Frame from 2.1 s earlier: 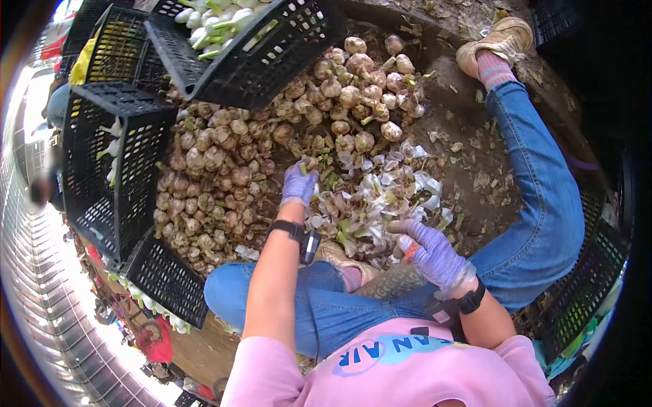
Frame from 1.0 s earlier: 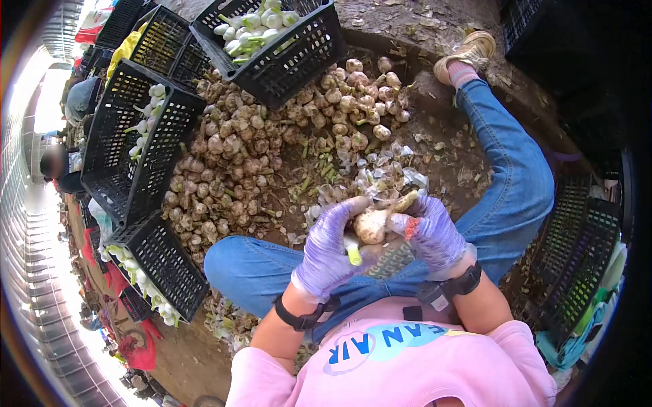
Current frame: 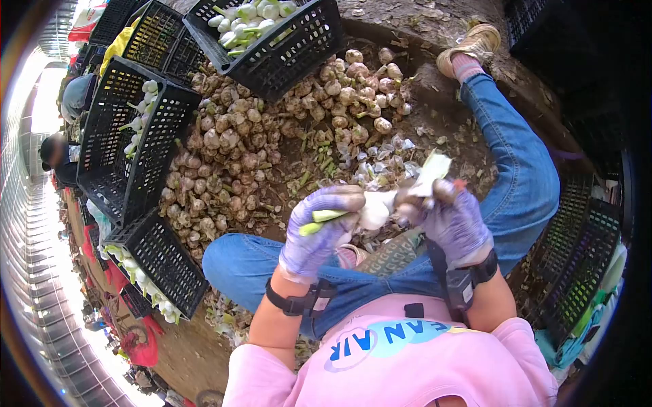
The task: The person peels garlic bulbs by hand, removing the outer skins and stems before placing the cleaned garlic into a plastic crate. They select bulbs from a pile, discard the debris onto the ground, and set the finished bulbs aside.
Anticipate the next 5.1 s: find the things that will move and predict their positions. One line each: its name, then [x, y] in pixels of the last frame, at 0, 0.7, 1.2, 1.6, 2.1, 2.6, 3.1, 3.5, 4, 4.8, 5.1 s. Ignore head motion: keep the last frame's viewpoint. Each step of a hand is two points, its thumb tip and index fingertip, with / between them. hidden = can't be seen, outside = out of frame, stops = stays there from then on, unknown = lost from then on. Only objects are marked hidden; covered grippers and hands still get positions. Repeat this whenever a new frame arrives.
small peeled garlic bulb with green stem: [328, 228] [350, 240] [346, 243] [246, 213] hidden hidden hidden hidden hidden hidden hidden
garlic bulb with stem: [373, 211] [370, 213] [368, 225] [255, 181] hidden hidden hidden hidden hidden hidden hidden
garlic bulb with stem: hidden hidden hidden hidden hidden [288, 125] [360, 219] [362, 222] [361, 214] [343, 207] [351, 203]
left hand: [359, 221]/[358, 203] [342, 202]/[354, 197] [348, 207]/[356, 204] [229, 175]/[241, 170] [235, 122]/[219, 115] [303, 130]/[286, 116] [369, 249]/[351, 208] [365, 253]/[353, 197] [345, 203]/[351, 188] [322, 207]/[331, 180] [337, 214]/[329, 189]
right hand: [439, 184]/[417, 175] [410, 222]/[413, 190] [390, 234]/[381, 213] [380, 238]/[381, 228] [373, 212]/[373, 204] [371, 193]/[365, 187] [379, 211]/[370, 192] [391, 217]/[380, 205] [385, 222]/[380, 197] [466, 158]/[446, 155] [380, 231]/[390, 195]

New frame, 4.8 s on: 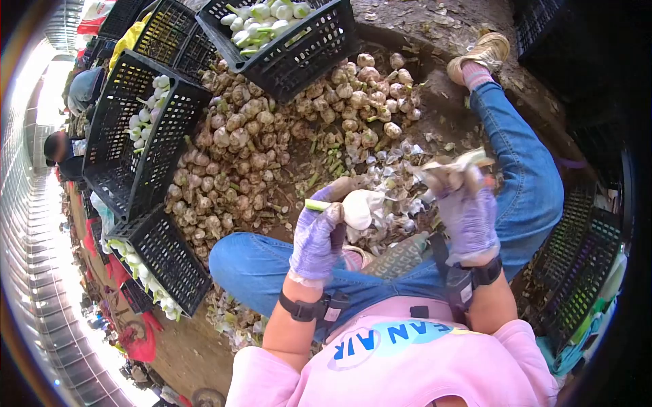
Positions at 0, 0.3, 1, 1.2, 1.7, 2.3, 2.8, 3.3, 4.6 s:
garlic bulb with stem: [358, 209] [367, 205] [279, 171] [318, 169] [308, 159] [268, 121] [348, 235] [359, 265] [360, 253]
garlic bulb with stem: hidden hidden hidden hidden hidden [271, 116] [362, 207] [371, 237] [371, 217]
left hand: [339, 208]/[346, 181] [353, 215]/[345, 191] [253, 153]/[271, 156] [290, 145]/[315, 150] [283, 141]/[304, 146] [276, 121]/[257, 112] [363, 221]/[361, 190] [376, 247]/[371, 225] [363, 226]/[364, 195]
right hand: [476, 164]/[458, 161] [394, 233]/[403, 198] [376, 202]/[373, 192] [355, 179]/[353, 152] [354, 212]/[354, 208] [375, 181]/[366, 172] [378, 195]/[369, 180] [388, 220]/[378, 206] [396, 225]/[387, 203]

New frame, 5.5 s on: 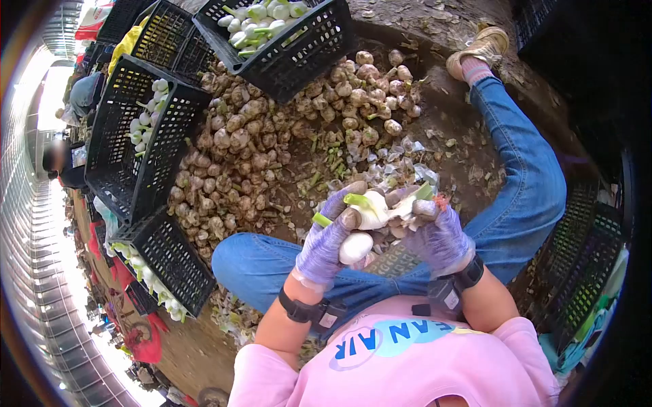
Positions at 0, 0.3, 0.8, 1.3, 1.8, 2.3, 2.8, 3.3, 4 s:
garlic bulb with stem: [354, 247] [363, 244] [360, 232] [343, 231] [348, 242] [104, 173] hidden hidden hidden
garlic bulb with stem: [371, 210] [375, 208] [381, 201] [347, 190] [364, 209] [120, 148] hidden hidden hidden
large garlic bulb with thick green stem: hidden hidden hidden hidden hidden hidden [240, 136] [344, 173] [371, 229]
left hand: [355, 214]/[362, 187] [366, 216]/[363, 189] [376, 221]/[374, 195] [327, 204]/[337, 188] [343, 212]/[347, 199] [97, 188]/[102, 183] [253, 129]/[227, 138] [359, 195]/[339, 153] [374, 256]/[364, 197]
right hand: [427, 202]/[396, 197] [419, 195]/[412, 175] [397, 207]/[401, 200] [454, 189]/[442, 170] [422, 170]/[419, 171] [382, 208]/[388, 200] [387, 184]/[385, 179] [385, 185]/[383, 168] [403, 225]/[393, 215]

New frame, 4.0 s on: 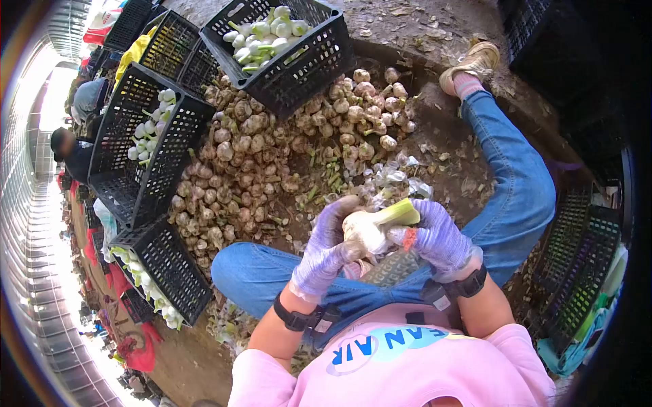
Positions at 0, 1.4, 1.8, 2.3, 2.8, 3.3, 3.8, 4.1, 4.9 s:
large garlic bulb with thick green stem: [365, 232] [356, 213] [359, 237] [324, 204] [230, 37] hidden hidden hidden hidden
garlic bulb with stem: [290, 183] [290, 183] [290, 183] [290, 183] [290, 183] [292, 175] [372, 210] [375, 230] [379, 227]
left hand: [367, 255]/[358, 204] [336, 198]/[349, 188] [357, 218]/[360, 198] [309, 195]/[320, 186] [212, 100]/[224, 92] [302, 180]/[293, 173] [384, 233]/[376, 191] [387, 255]/[371, 201] [390, 252]/[371, 206]
right hand: [394, 228]/[385, 219] [435, 202]/[393, 198] [389, 243]/[381, 212] [369, 277]/[368, 268] [374, 236]/[374, 231] [379, 214]/[378, 201] [392, 206]/[388, 191] [396, 224]/[391, 212] [400, 217]/[392, 203]

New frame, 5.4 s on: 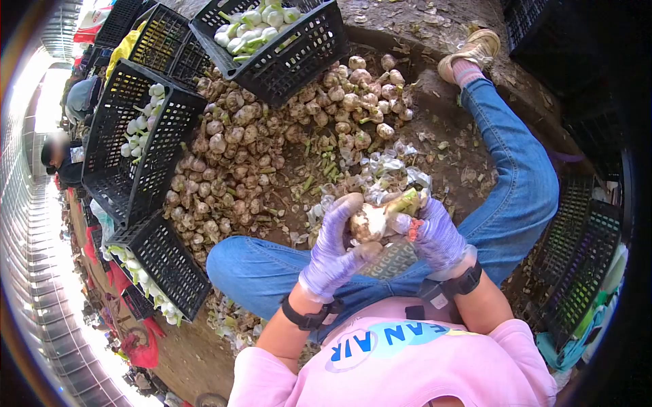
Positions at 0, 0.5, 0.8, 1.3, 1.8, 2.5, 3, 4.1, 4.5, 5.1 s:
garlic bulb with stem: [369, 223] [358, 230] [369, 224] [363, 214] [371, 220] [354, 197] [251, 15] hidden hidden hidden
garlic bulb with stem: [362, 140] [362, 140] [362, 140] [362, 140] [362, 140] [362, 140] [362, 140] [385, 219] [383, 226] [379, 214]
left hand: [382, 256]/[361, 201] [327, 223]/[357, 202] [372, 223]/[365, 203] [353, 227]/[349, 205] [374, 241]/[381, 219] [324, 193]/[338, 185] [347, 115]/[337, 102] [394, 243]/[379, 199] [390, 249]/[378, 214] [364, 200]/[381, 195]
right hand: [397, 221]/[387, 210] [388, 241]/[382, 223] [391, 231]/[376, 209] [456, 173]/[443, 158] [392, 231]/[390, 213] [431, 179]/[427, 171] [407, 200]/[396, 187] [398, 215]/[393, 201] [399, 218]/[389, 210] [403, 225]/[392, 205]

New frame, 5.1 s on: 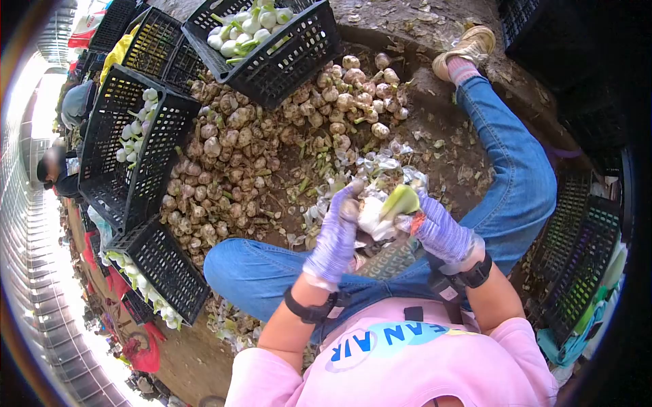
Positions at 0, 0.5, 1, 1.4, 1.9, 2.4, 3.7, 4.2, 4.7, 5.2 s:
garlic bulb with stem: [375, 216] [365, 223] [351, 194] [332, 158] hidden hidden hidden hidden hidden hidden
garlic bulb with stem: [341, 142] [341, 142] [341, 142] [341, 142] [344, 140] [387, 187] [357, 216] [373, 222] [367, 220] [373, 214]
left hand: [358, 203]/[376, 197] [356, 226]/[367, 191] [338, 190]/[343, 170] [312, 145]/[316, 135] [343, 144]/[344, 132] [395, 197]/[382, 163] [340, 197]/[365, 188] [374, 223]/[375, 190] [352, 209]/[364, 194] [370, 220]/[368, 195]
right hand: [399, 227]/[387, 207] [439, 208]/[397, 199] [408, 213]/[412, 176] [387, 223]/[385, 214] [398, 193]/[393, 171] [398, 190]/[396, 171] [394, 227]/[384, 215] [391, 226]/[382, 205] [423, 212]/[388, 201] [421, 186]/[408, 180]

